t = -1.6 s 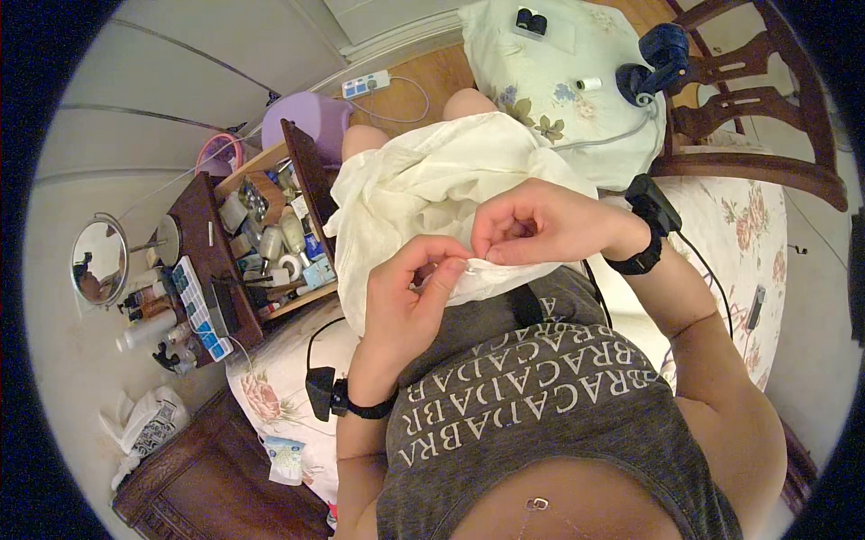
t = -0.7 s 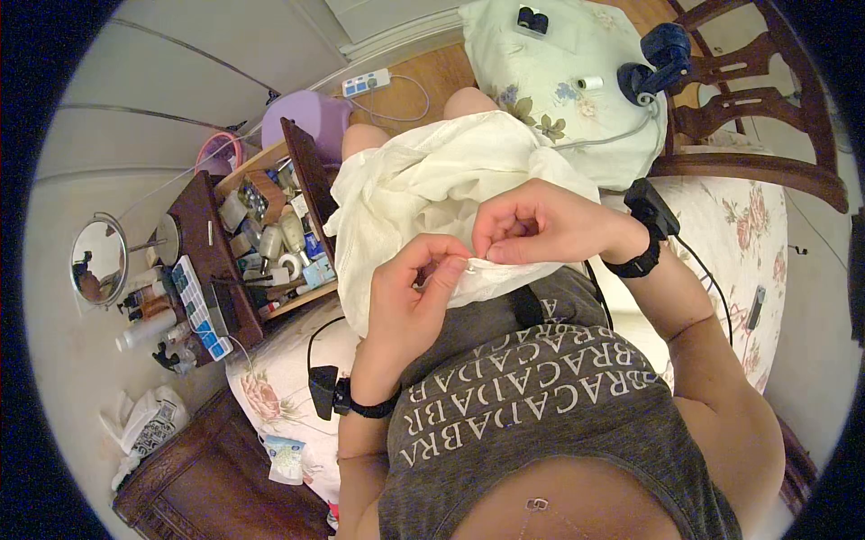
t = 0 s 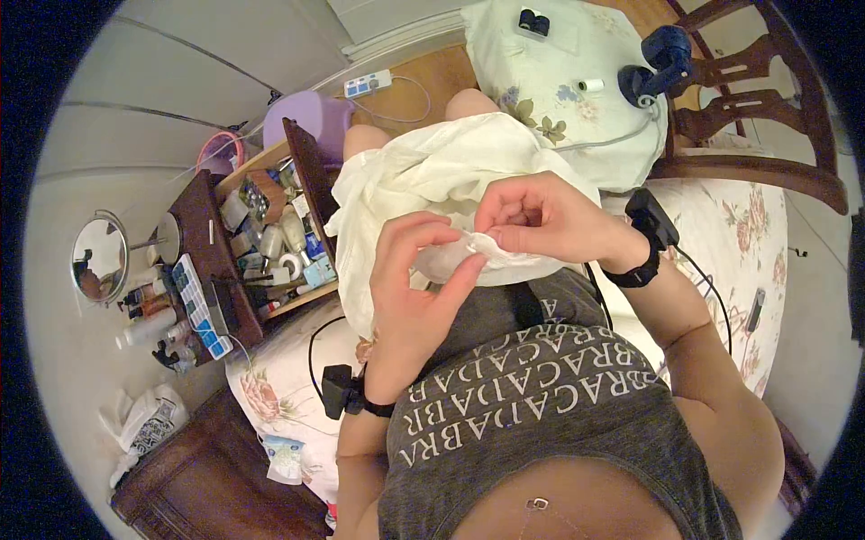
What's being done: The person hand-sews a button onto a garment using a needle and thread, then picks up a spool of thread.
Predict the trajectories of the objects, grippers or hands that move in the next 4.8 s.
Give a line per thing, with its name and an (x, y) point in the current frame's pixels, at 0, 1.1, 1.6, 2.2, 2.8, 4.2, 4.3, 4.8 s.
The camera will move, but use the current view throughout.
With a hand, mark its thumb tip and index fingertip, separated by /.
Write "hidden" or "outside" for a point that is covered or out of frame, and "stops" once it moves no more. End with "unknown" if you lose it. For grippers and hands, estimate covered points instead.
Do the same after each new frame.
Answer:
left hand: (472, 257)/(453, 236) (470, 258)/(459, 241) (471, 258)/(462, 240) (473, 257)/(464, 240) (473, 258)/(467, 241) (467, 261)/(464, 246) (466, 260)/(462, 245) (473, 262)/(470, 248)
right hand: (491, 241)/(480, 236) (499, 241)/(494, 239) (495, 241)/(487, 239) (496, 243)/(485, 238) (497, 244)/(486, 239) (498, 254)/(522, 231) stops

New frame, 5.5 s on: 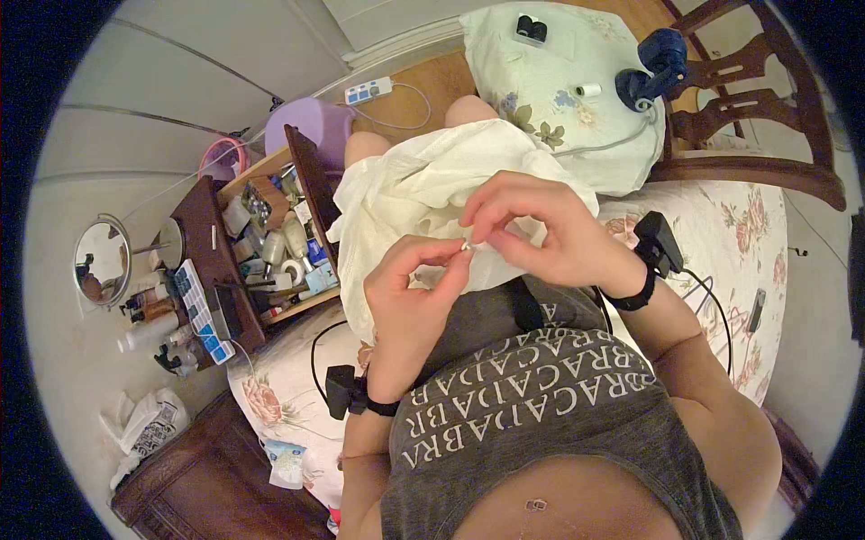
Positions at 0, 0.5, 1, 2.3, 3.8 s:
white garment: (438, 198) (437, 195) (455, 200) stops
small white button: (465, 246) (465, 249) (465, 253) (442, 259) (407, 242)
sewing needle with white thread: (476, 243) (467, 260) (645, 184) (571, 182) (612, 198)
left hand: (464, 258)/(457, 246) (480, 268)/(470, 235) (474, 264)/(464, 229) (432, 260)/(439, 247) (394, 241)/(402, 223)
right hand: (485, 251)/(485, 239) (485, 267)/(474, 259) (701, 129)/(673, 120) (607, 164)/(587, 166) (619, 206)/(620, 207)

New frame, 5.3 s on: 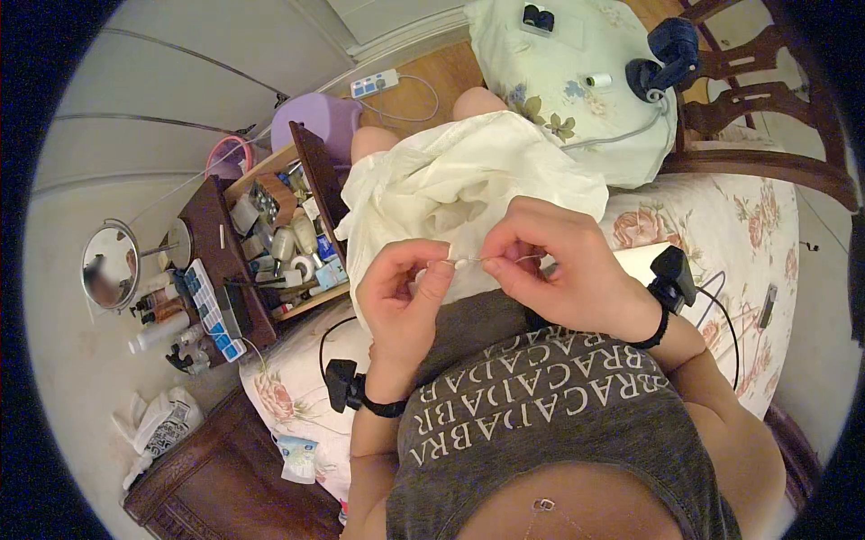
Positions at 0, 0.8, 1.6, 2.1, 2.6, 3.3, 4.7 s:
white garment: (462, 197) (435, 196) (437, 194) (468, 202) (470, 204) (511, 212) (584, 231)
small white button: (458, 263) (472, 258) (475, 247) hidden hidden hidden (617, 110)
sewing needle with white thread: (478, 261) (468, 248) (472, 230) (575, 95) (638, 95) (485, 111) (613, 92)
left hand: (445, 264)/(438, 249) (458, 265)/(457, 251) (459, 252)/(441, 233) (438, 215)/(431, 193) (414, 165)/(412, 149) (477, 131)/(474, 110) (590, 93)/(598, 100)
right hand: (496, 266)/(501, 258) (467, 243)/(457, 244) (468, 206)/(458, 218) (581, 79)/(572, 83) (645, 86)/(640, 86) (524, 96)/(498, 102) (627, 108)/(609, 111)

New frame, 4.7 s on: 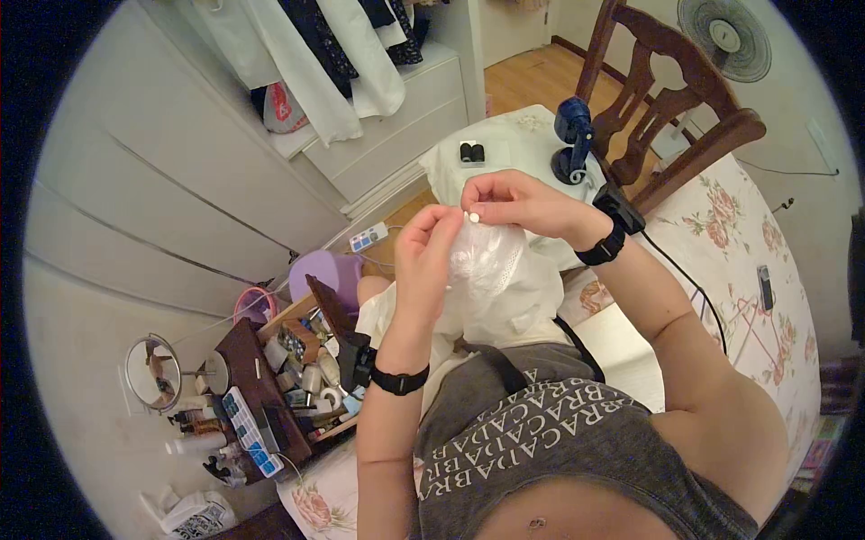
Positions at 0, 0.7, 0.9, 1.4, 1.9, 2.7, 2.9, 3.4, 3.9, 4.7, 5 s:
small white button: (474, 217) (475, 227) (474, 226) (468, 224) (476, 234) (474, 236) (473, 237) (471, 238) (472, 245) (475, 250) (460, 241)
sewing needle with white thread: (466, 209) (474, 218) (472, 214) (476, 206) (473, 222) (470, 232) (475, 233) (480, 236) (469, 233) (474, 240) (455, 222)
left hand: (457, 215)/(465, 216) (460, 221)/(465, 222) (460, 222)/(464, 222) (450, 219)/(460, 219) (467, 237)/(463, 227) (467, 243)/(464, 235) (465, 245)/(463, 237) (465, 247)/(465, 241) (462, 253)/(461, 245) (464, 255)/(464, 245) (452, 251)/(458, 240)
right hand: (474, 215)/(472, 220) (487, 223)/(487, 215) (480, 216)/(480, 215) (489, 205)/(488, 200) (479, 228)/(478, 226) (480, 234)/(474, 232) (482, 236)/(475, 234) (483, 236)/(473, 238) (476, 223)/(473, 233) (480, 242)/(478, 242) (466, 204)/(453, 218)

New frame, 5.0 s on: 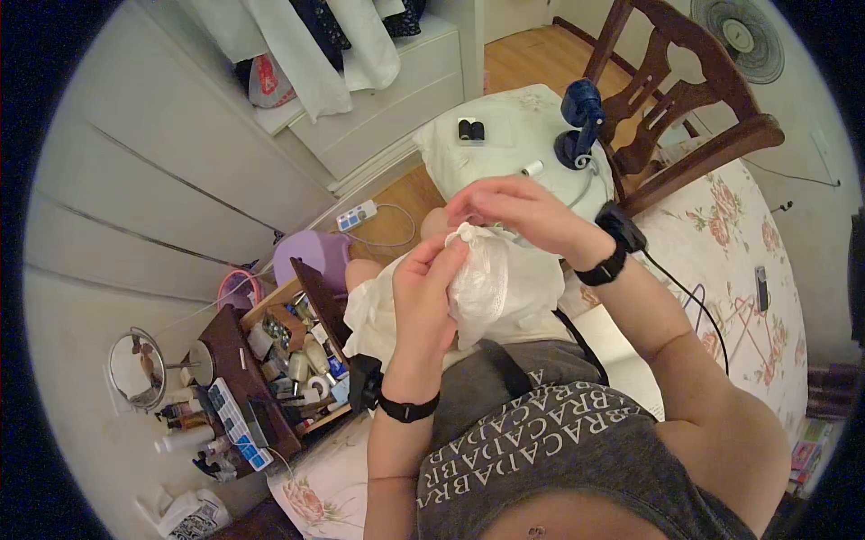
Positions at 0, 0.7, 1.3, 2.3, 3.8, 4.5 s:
white garment: (478, 297) (501, 253) (463, 282) (458, 254) stops
sewing needle with white thread: (462, 212) hidden hidden (515, 326) (473, 274) (526, 272)
left hand: (458, 246)/(465, 233) (480, 258)/(480, 234) (400, 276)/(403, 269) (435, 273)/(455, 267) (457, 276)/(467, 286) (464, 275)/(456, 253)
right hand: (477, 192)/(459, 207) (508, 161)/(508, 169) (519, 247)/(516, 242) (582, 320)/(573, 336) (482, 271)/(478, 264) (534, 258)/(532, 256)

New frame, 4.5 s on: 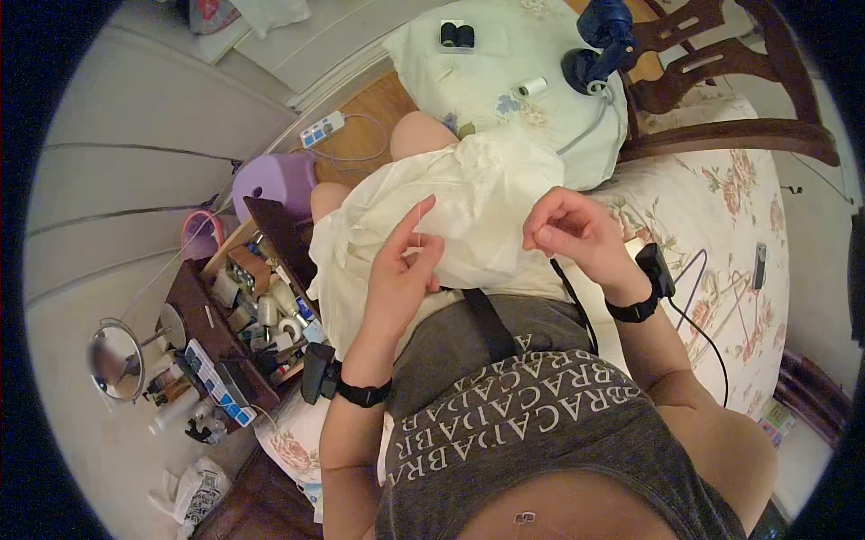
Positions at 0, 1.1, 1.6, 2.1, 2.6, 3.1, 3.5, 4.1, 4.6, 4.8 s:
sewing needle with white thread: (524, 246) (511, 302) (617, 259) (721, 297) (481, 241) (454, 261) (454, 252) (473, 244) (465, 264) (465, 246)
left hand: (441, 240)/(430, 205) (463, 248)/(441, 220) (450, 249)/(416, 225) (441, 252)/(413, 230) (428, 249)/(430, 240) (445, 264)/(440, 245) (442, 265)/(439, 246) (437, 263)/(432, 247) (446, 255)/(431, 244) (452, 259)/(438, 242)
right hand: (537, 234)/(535, 229) (523, 302)/(519, 297) (638, 261)/(634, 253) (781, 292)/(774, 295) (494, 239)/(492, 224) (469, 251)/(470, 236) (463, 247)/(469, 242) (481, 245)/(485, 242) (476, 269)/(483, 266) (475, 252)/(480, 247)

